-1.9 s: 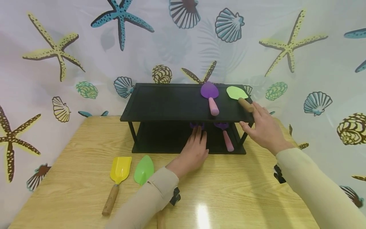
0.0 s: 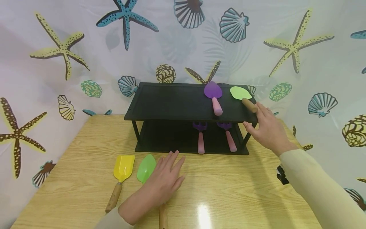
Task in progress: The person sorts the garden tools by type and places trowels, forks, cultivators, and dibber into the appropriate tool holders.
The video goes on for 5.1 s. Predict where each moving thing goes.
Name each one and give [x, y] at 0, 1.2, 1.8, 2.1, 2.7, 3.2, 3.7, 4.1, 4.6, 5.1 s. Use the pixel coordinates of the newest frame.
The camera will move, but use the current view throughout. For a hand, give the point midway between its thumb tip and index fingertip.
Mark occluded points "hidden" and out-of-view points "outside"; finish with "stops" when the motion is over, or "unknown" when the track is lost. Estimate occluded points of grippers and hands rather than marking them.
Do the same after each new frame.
light green garden fork with wooden handle: [163, 209] [163, 209] [163, 209] [164, 195] [167, 192] [169, 189] [168, 175] [168, 155] [169, 142] [170, 136]
left hand: [184, 165] [179, 199] [181, 211] [181, 208] [179, 209] [168, 197] [166, 180] [167, 162] [169, 148] [172, 140]

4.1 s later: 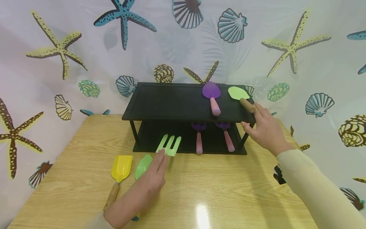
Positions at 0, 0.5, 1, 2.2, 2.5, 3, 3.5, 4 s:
light green garden fork with wooden handle: [166, 155] [167, 142] [168, 136] [173, 132] stops
left hand: [165, 162] [167, 148] [170, 140] [179, 136] [179, 138] [182, 137] [181, 138] [176, 140]

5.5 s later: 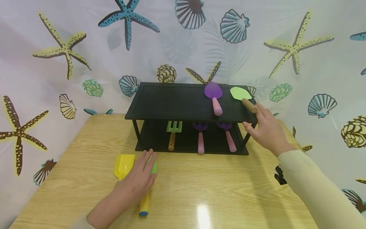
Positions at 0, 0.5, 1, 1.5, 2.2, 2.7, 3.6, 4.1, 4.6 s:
green trowel with yellow handle: [146, 193] [146, 193] [146, 193] [149, 175] [148, 177] [150, 170] [164, 151] [169, 149] [173, 143]
left hand: [158, 161] [160, 176] [161, 188] [157, 189] [149, 193] [151, 184] [161, 164] [166, 162] [169, 156]

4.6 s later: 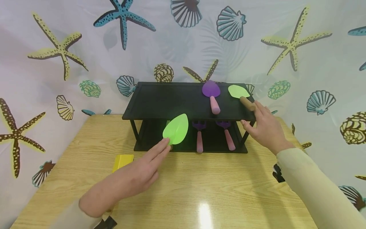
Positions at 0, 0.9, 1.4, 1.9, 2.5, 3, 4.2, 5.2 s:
green trowel with yellow handle: [169, 143] [174, 104] [176, 97] [180, 96] stops
left hand: [166, 155] [176, 114] [181, 105] [186, 106] [192, 99] [188, 99] [162, 129] [145, 161]

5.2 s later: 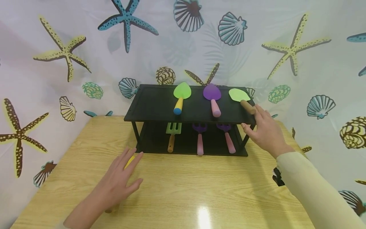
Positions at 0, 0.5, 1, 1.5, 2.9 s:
yellow shovel with wooden handle: [129, 162] [129, 162] [129, 162] [117, 179] [107, 165]
left hand: [146, 163] [135, 175] [131, 183] [129, 184] [113, 170]

